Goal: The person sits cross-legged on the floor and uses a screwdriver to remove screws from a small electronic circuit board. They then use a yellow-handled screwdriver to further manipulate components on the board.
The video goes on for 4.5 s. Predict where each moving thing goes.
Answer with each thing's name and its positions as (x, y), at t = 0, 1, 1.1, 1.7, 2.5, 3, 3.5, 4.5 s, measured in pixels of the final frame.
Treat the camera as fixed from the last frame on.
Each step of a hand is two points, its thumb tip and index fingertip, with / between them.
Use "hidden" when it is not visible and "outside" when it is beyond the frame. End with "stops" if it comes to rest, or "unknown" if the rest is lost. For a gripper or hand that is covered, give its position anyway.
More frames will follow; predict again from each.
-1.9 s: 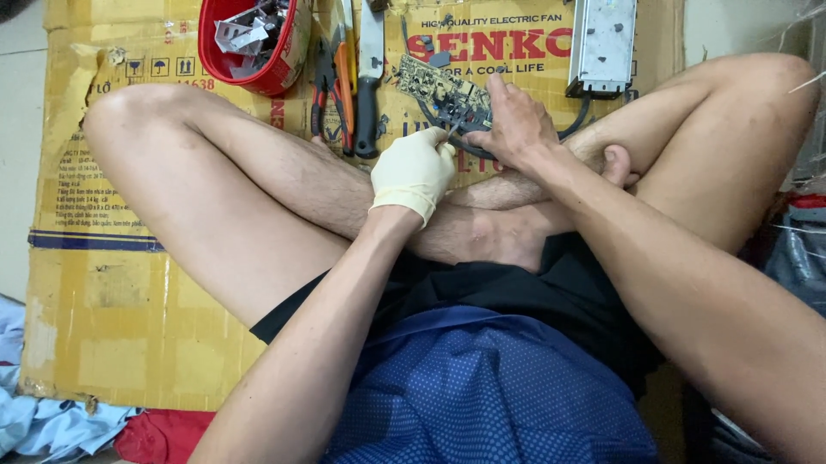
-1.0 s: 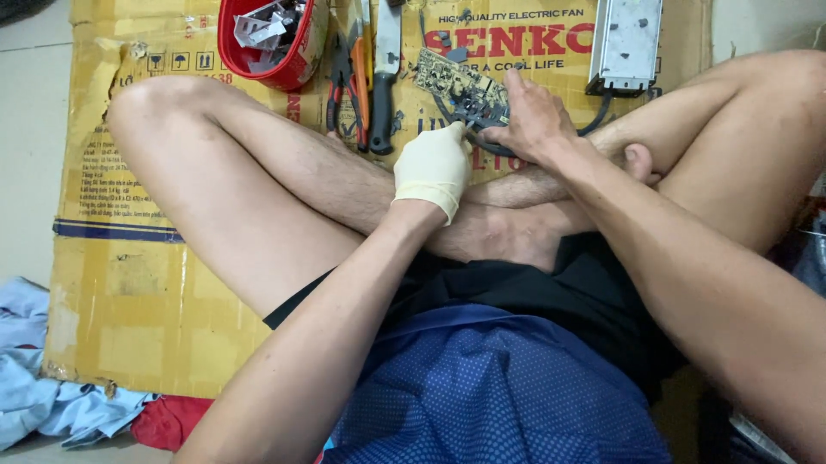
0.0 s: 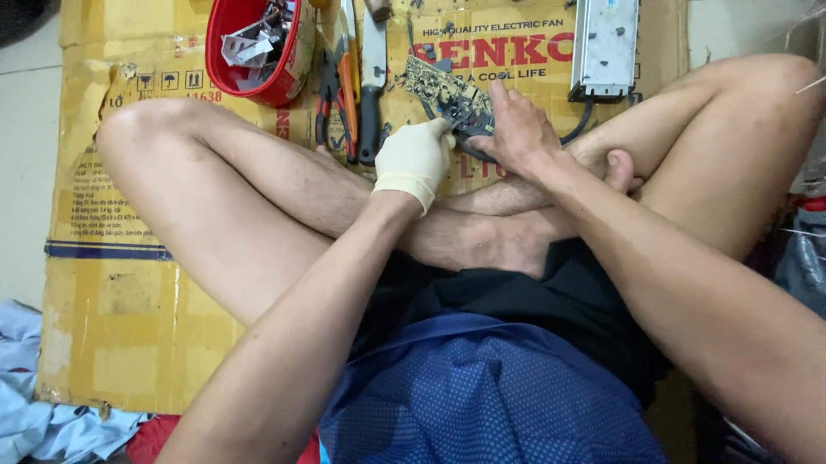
small amber-handled screwdriver: (450, 126) (454, 140) (453, 141) (455, 142) (466, 137) (456, 138) stops
left hand: (446, 138)/(449, 133) (448, 154)/(448, 151) (448, 153)/(448, 150) (449, 154)/(448, 151) (460, 152)/(458, 152) (451, 157)/(448, 154) (458, 155)/(456, 151) (453, 162)/(455, 150)

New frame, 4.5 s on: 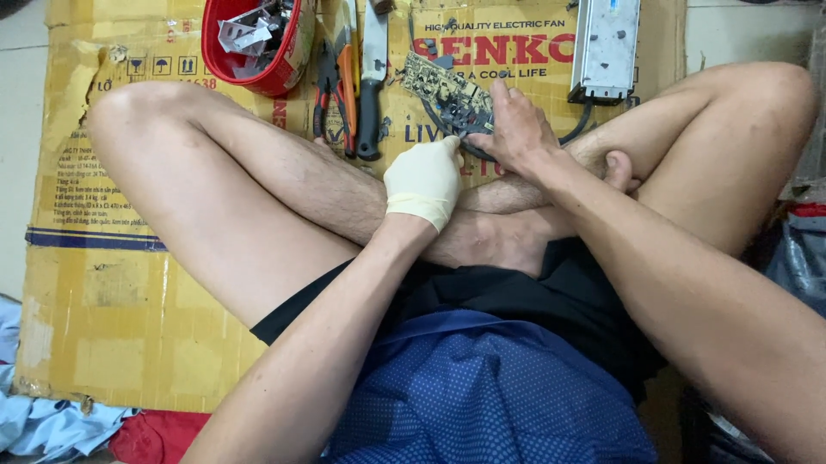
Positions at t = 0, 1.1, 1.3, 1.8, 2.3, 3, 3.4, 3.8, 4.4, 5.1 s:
circuit board with black cable: (450, 97) (455, 94) (454, 94) (452, 98) (451, 97) (471, 73) (474, 74) (469, 74) (476, 72) (479, 70)
small amber-handled screwdriver: (461, 138) (464, 136) (464, 137) (466, 136) hidden hidden (472, 124) (474, 127) (482, 118) (471, 118)
left hand: (455, 160)/(457, 147) (457, 158)/(459, 149) (459, 159)/(459, 152) (459, 154)/(460, 153) (472, 145)/(471, 152) (475, 122)/(483, 120) (471, 128)/(472, 119) (464, 117)/(473, 128) (478, 121)/(481, 118) (479, 139)/(480, 130)
right hand: (474, 135)/(494, 98) (477, 135)/(498, 101) (476, 136)/(496, 101) (476, 136)/(496, 101) (482, 133)/(494, 99) (487, 124)/(508, 96) (489, 126)/(510, 93) (490, 125)/(508, 92) (486, 124)/(510, 99) (480, 122)/(510, 100)

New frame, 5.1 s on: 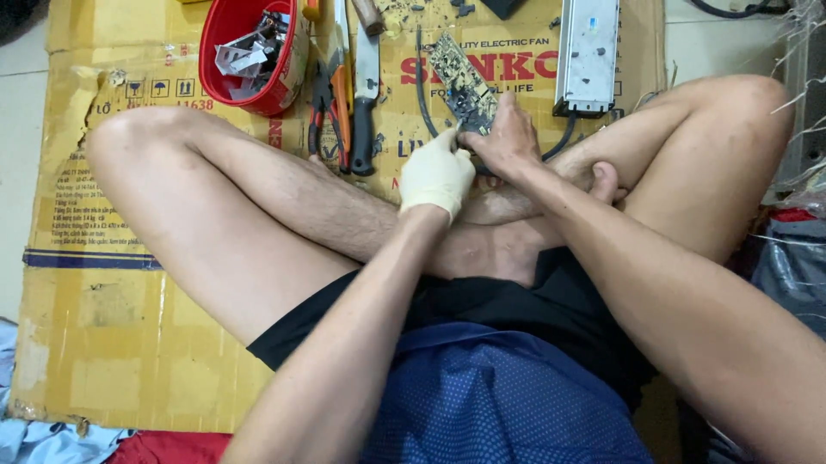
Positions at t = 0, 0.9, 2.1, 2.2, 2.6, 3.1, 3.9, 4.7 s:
circuit board with black cable: (463, 86) (452, 91) (446, 100) (445, 99) (438, 109) (442, 106) stops
small amber-handled screwdriver: (457, 133) hidden (434, 143) (433, 143) (438, 142) (434, 143) (429, 142) (440, 140)
left hand: (465, 153)/(466, 144) (451, 151)/(459, 146) (430, 151)/(432, 153) (428, 152)/(430, 151) (438, 148)/(439, 143) (431, 148)/(435, 142) (423, 135)/(430, 146) (433, 147)/(440, 145)
right hand: (466, 136)/(494, 115) (475, 139)/(490, 112) (464, 122)/(486, 117) (464, 129)/(485, 117) (448, 154)/(473, 131) (448, 155)/(479, 130) stops

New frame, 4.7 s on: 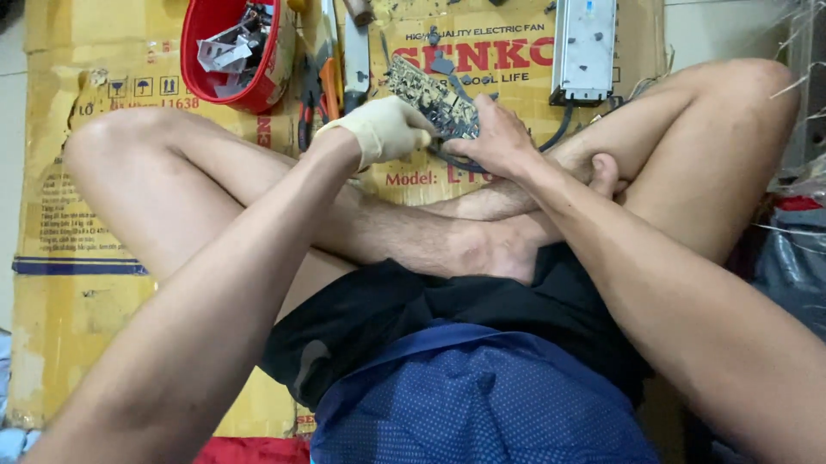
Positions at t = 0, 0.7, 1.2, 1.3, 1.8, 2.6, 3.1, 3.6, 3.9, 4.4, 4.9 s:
circuit board with black cable: (436, 99) (435, 100) (434, 99) (434, 101) (440, 84) (443, 84) (435, 86) stops
left hand: (425, 144)/(433, 141) (437, 149)/(440, 143) (429, 137)/(433, 137) (431, 137)/(433, 140) (442, 132)/(440, 130) (446, 122)/(445, 118) (425, 134)/(430, 138) (421, 140)/(427, 129) (425, 155)/(430, 138) (418, 135)/(421, 122) (433, 151)/(438, 142)
right hand: (445, 149)/(473, 121) (446, 147)/(473, 123) (439, 149)/(471, 122) (440, 149)/(470, 122) (445, 133)/(476, 118) (442, 134)/(476, 121) (445, 118)/(474, 120) (453, 114)/(471, 113) (452, 126)/(472, 103) stops

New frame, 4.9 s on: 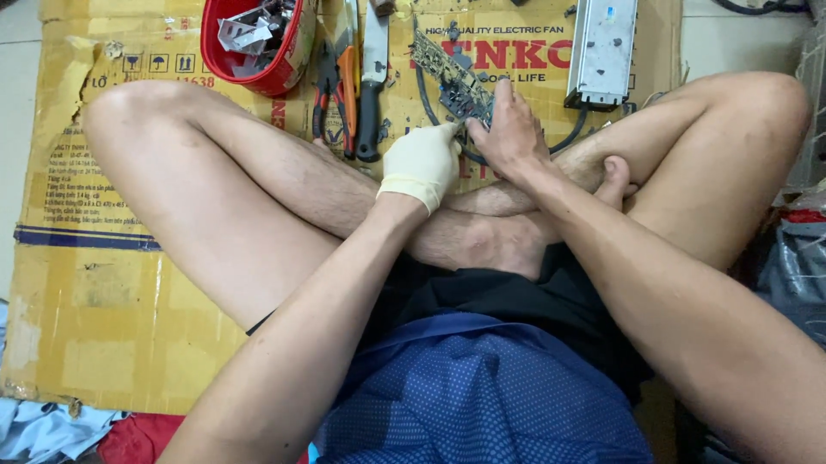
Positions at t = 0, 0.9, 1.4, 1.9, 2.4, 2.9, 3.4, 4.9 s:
small amber-handled screwdriver: (460, 128) (452, 120) (450, 117) (448, 114) (444, 124) hidden hidden hidden
left hand: (451, 144)/(456, 135) (442, 132)/(437, 134) (440, 128)/(437, 125) (439, 131)/(438, 119) (448, 136)/(444, 131) (448, 117)/(450, 122) (447, 117)/(446, 119) (466, 123)/(456, 121)

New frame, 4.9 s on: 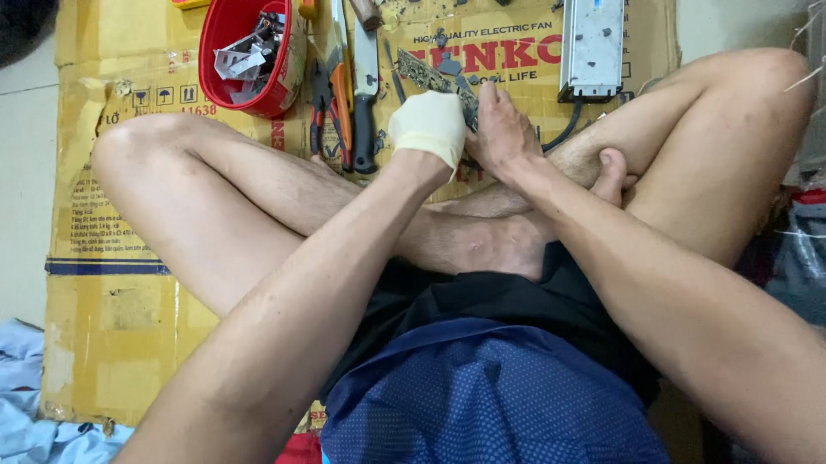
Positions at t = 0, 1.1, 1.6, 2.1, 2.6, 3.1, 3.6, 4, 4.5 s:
circuit board with black cable: (441, 84) (440, 110) (444, 88) (443, 93) (457, 16) (441, 28) (408, 3) (428, 12) (435, 22)
small amber-handled screwdriver: hidden (428, 134) (447, 131) (443, 132) (449, 142) (450, 154) stops
yellow and red screwdriver: (200, 3) (200, 3) (200, 3) (200, 3) (200, 3) (200, 3) (200, 3) outside (224, 6)
left hand: (454, 126)/(446, 124) (398, 143)/(420, 141) (425, 138)/(426, 138) (415, 140)/(419, 136) (414, 131)/(409, 124) outside (193, 17)/outside (213, 10)/(220, 13) (230, 25)/outside
right hand: (463, 124)/(486, 103) (465, 137)/(480, 106) (458, 120)/(486, 106) (464, 118)/(480, 112) (466, 67)/(466, 66) (454, 59)/(434, 46) (412, 40)/(400, 38) (424, 43)/(416, 36) (431, 49)/(426, 53)

